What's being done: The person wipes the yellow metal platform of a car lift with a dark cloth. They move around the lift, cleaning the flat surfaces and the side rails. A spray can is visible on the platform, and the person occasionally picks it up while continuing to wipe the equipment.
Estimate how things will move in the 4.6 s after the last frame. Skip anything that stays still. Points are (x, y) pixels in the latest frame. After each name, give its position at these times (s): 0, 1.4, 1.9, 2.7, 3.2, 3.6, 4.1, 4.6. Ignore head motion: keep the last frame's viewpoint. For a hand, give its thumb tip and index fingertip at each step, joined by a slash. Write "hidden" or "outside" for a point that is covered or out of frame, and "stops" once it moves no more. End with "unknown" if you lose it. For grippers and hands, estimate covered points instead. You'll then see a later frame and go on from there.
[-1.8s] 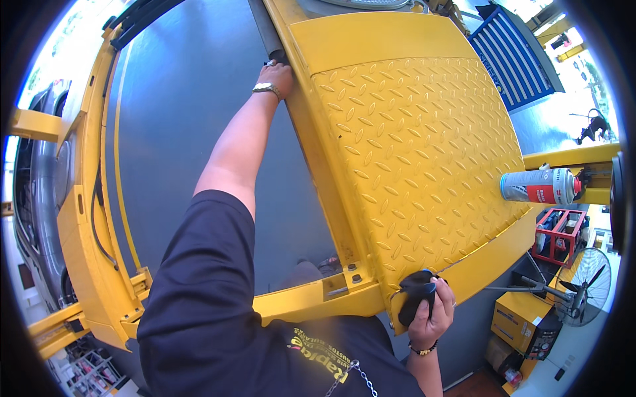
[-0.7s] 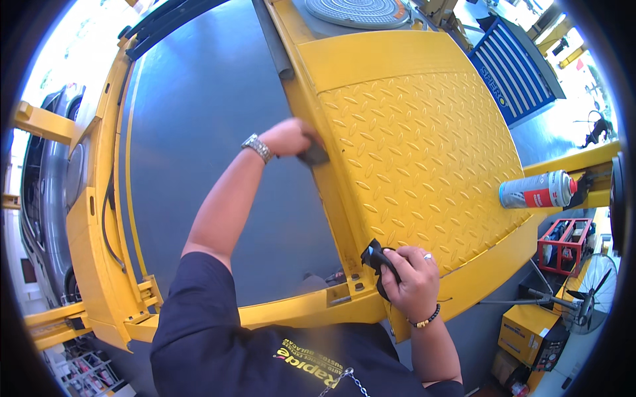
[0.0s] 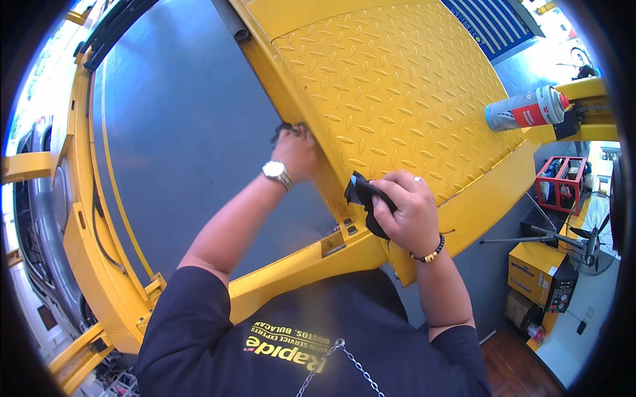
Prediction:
dark gray cloth: (286, 131) (330, 193) (226, 238) (129, 319) (113, 317) stops
black and blue cloth: (368, 200) (375, 193) (380, 194) (281, 227) (114, 315) stops
pink and black cloth: (98, 206) (98, 206) (98, 206) (98, 206) (98, 206) (106, 192) (105, 216) (84, 285)
left hand: (312, 155)/(308, 136) (322, 202)/(328, 190) (218, 249)/(216, 242) (129, 325)/(128, 318) (124, 318)/(115, 315) (126, 322)/(117, 321) (124, 322)/(117, 320) (126, 319)/(120, 315)
right hand: (378, 199)/(376, 187) (380, 184)/(377, 176) (390, 189)/(385, 183) (278, 202)/(273, 177) (108, 310)/(102, 303) (114, 201)/(110, 191) (105, 203)/(106, 204) (84, 282)/(84, 277)

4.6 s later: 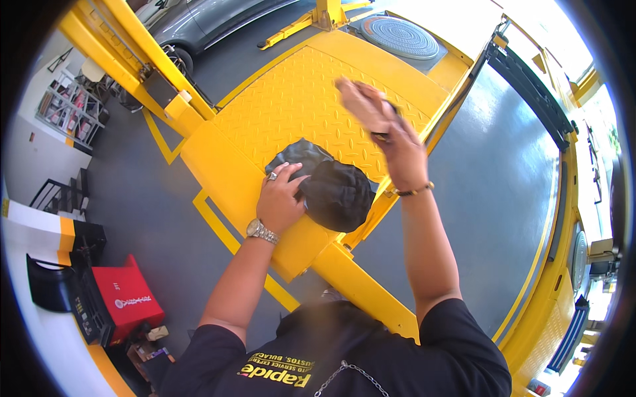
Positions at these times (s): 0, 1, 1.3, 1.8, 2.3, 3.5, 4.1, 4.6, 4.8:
dark gray cloth: (296, 159) (270, 196) (344, 272) (360, 284) (375, 297) (422, 95) (355, 214) (391, 143) (417, 101)
black and blue cloth: (338, 196) (432, 299) (440, 321) (422, 328) (428, 329) (396, 316) (399, 310) (398, 314) (393, 316)
pink and black cloth: (366, 107) (250, 97) stops
left hand: (306, 192)/(308, 178) (258, 193)/(268, 173) (335, 240)/(347, 235) (370, 288)/(372, 267) (373, 292)/(382, 282) (426, 114)/(430, 107) (350, 220)/(355, 225) (388, 161)/(401, 138) (427, 115)/(425, 95)
right hand: (400, 128)/(391, 117) (455, 299)/(443, 284) (458, 325)/(451, 310) (408, 342)/(425, 326) (420, 337)/(428, 328) (386, 317)/(401, 310) (395, 313)/(405, 306) (392, 316)/(404, 309) (391, 319)/(403, 311)

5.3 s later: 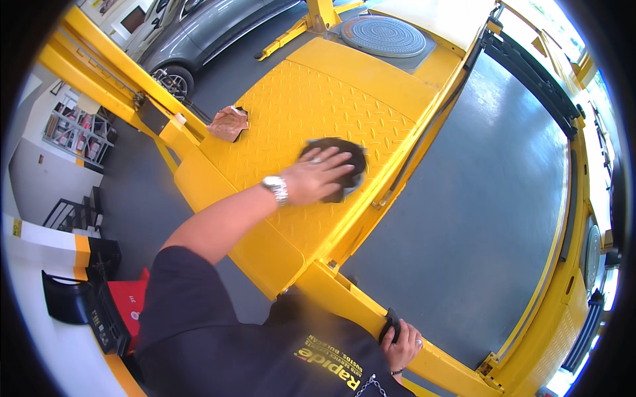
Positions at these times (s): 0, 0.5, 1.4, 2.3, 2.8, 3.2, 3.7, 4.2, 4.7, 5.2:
dark gray cloth: (333, 169) (283, 192) (273, 193) (196, 175) (191, 166) (267, 259) (279, 194) (292, 82) (317, 76) (378, 121)
black and blue cloth: (392, 327) (399, 322) hidden (406, 322) (409, 324) (405, 324) (403, 326) (398, 325) stops
left hand: (334, 186)/(347, 164) (272, 191)/(279, 174) (289, 184)/(284, 163) (208, 186)/(205, 168) (193, 168)/(192, 153) (274, 272)/(284, 247) (287, 196)/(286, 168) (310, 81)/(302, 70) (336, 86)/(338, 72) (384, 133)/(397, 122)

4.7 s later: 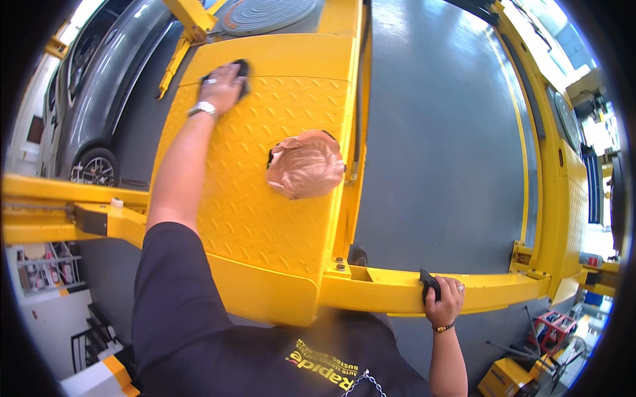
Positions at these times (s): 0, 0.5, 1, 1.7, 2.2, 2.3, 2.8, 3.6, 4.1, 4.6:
dark gray cloth: (228, 81) (313, 96) (339, 79) (271, 98) (252, 159) stops
black and blue cloth: (430, 286) (430, 281) (428, 283) (427, 278) (453, 269) (444, 272) (428, 274) (337, 341) (282, 343) (215, 319)
pink and black cloth: (305, 165) (305, 165) (305, 165) (305, 165) (316, 177) (316, 239) (406, 316) (340, 376) (293, 370) (229, 338)
spray can with red cap: (590, 260) (590, 260) (590, 260) (590, 260) (590, 260) (590, 260) (590, 260) (589, 247) (552, 252) (177, 391)
left hand: (252, 81)/(247, 66) (325, 105)/(332, 87) (353, 90)/(351, 84) (283, 95)/(283, 83) (299, 176)/(307, 174) (315, 213)/(334, 203) (413, 290)/(416, 287) (331, 353)/(332, 350) (282, 352)/(281, 347) (219, 327)/(221, 326)
right hand: (433, 290)/(439, 280) (434, 283)/(439, 276) (429, 285)/(436, 278) (429, 279)/(436, 274) (450, 274)/(454, 268) (448, 279)/(450, 270) (543, 279)/(543, 278) (594, 244)/(601, 252) (562, 258)/(572, 243) (209, 381)/(175, 362)

